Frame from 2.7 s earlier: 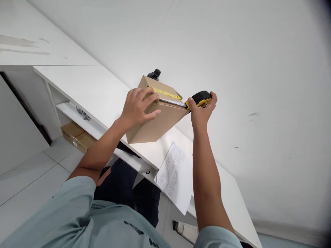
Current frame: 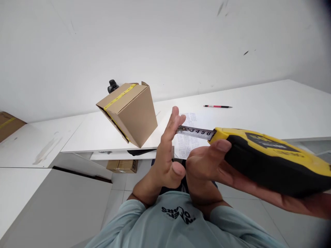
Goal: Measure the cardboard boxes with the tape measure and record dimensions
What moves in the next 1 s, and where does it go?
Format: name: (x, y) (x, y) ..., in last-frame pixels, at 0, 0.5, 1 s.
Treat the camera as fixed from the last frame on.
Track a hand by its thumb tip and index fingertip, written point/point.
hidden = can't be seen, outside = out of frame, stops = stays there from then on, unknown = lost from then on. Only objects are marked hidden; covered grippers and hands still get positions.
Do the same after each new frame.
yellow and black tape measure: (269, 160) (246, 157) (225, 141)
left hand: (198, 174)/(180, 111) (188, 170)/(186, 115) (176, 138)/(178, 116)

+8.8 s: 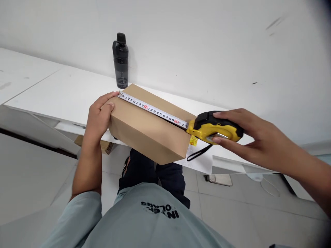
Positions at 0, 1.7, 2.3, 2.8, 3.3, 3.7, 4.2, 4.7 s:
brown cardboard box with yellow tape: (149, 125) (87, 95) (92, 93) (101, 82) stops
yellow and black tape measure: (215, 128) (190, 117) (184, 114) (184, 114) (185, 113) (186, 113) (181, 108) (179, 103)
red and black pen: (215, 120) (215, 120) (215, 120) (208, 120) (219, 113) (211, 118) (221, 120) (205, 116)
left hand: (112, 103)/(120, 94) (73, 124)/(79, 124) (70, 126)/(76, 121) (137, 142)/(130, 131) (187, 122)/(185, 99) (191, 120)/(191, 105) (185, 113)/(184, 98) (179, 108)/(184, 98)
right hand: (215, 140)/(209, 116) (188, 118)/(191, 111) (193, 112)/(195, 105) (209, 124)/(208, 122) (217, 119)/(214, 117) (210, 119)/(214, 117) (218, 118)/(222, 114) (194, 109)/(189, 116)

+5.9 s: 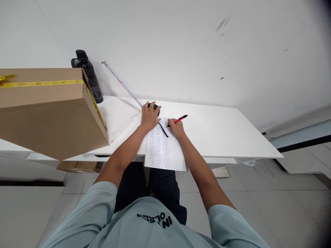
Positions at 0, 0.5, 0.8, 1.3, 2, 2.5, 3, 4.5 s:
yellow and black tape measure: (155, 109) (159, 110) (158, 110) (158, 110) (159, 109) (158, 109) (158, 109) (160, 115)
left hand: (158, 118)/(160, 107) (166, 121)/(170, 120) (166, 120)/(169, 120) (168, 120)/(170, 120) (167, 119)/(170, 118) (166, 118)/(169, 118) (166, 118)/(168, 118) (159, 111)/(159, 105)
right hand: (168, 119)/(168, 125) (169, 118)/(170, 125) (168, 118)/(169, 125) (169, 118)/(171, 125) (169, 118)/(172, 125) (170, 118)/(172, 125) (171, 117)/(173, 125) (180, 121)/(183, 115)

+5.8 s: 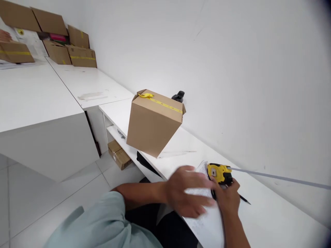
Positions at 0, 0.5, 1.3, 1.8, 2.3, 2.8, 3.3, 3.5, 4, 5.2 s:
brown cardboard box with yellow tape: (154, 123) (154, 123) (156, 125) (159, 125) (156, 124) (157, 124) (165, 127) (163, 128) (163, 125) (161, 127)
yellow and black tape measure: (220, 174) (220, 174) (215, 131) (226, 133) (212, 121) (212, 118) (203, 115) (199, 117) (216, 120) (248, 104)
left hand: (207, 212)/(213, 201) (106, 156)/(96, 147) (135, 102)/(134, 94) (143, 108)/(138, 100) (143, 108)/(140, 103) (141, 107)/(142, 103) (148, 110)/(148, 102) (156, 109)/(150, 99) (157, 105)/(154, 102) (153, 109)/(146, 88)
right hand: (212, 175)/(226, 174) (229, 178)/(230, 170) (222, 117)/(220, 118) (239, 118)/(231, 119) (230, 96)/(219, 109) (227, 91)/(220, 106) (213, 87)/(209, 102) (213, 89)/(207, 104) (223, 99)/(218, 110) (234, 71)/(247, 89)

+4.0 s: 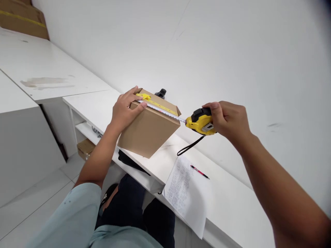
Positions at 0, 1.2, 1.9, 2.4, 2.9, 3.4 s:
yellow and black tape measure: (202, 121) (227, 109) (204, 122) (203, 133) (207, 133) (205, 130)
left hand: (149, 104)/(144, 100) (144, 109)/(134, 84) (169, 93)/(158, 95) (168, 105)/(154, 103) (169, 109)/(159, 105) (176, 94)/(163, 99)
right hand: (211, 105)/(201, 112) (222, 82)/(225, 97) (205, 93)/(207, 110) (195, 109)/(205, 122) (208, 107)/(210, 124) (214, 107)/(208, 122)

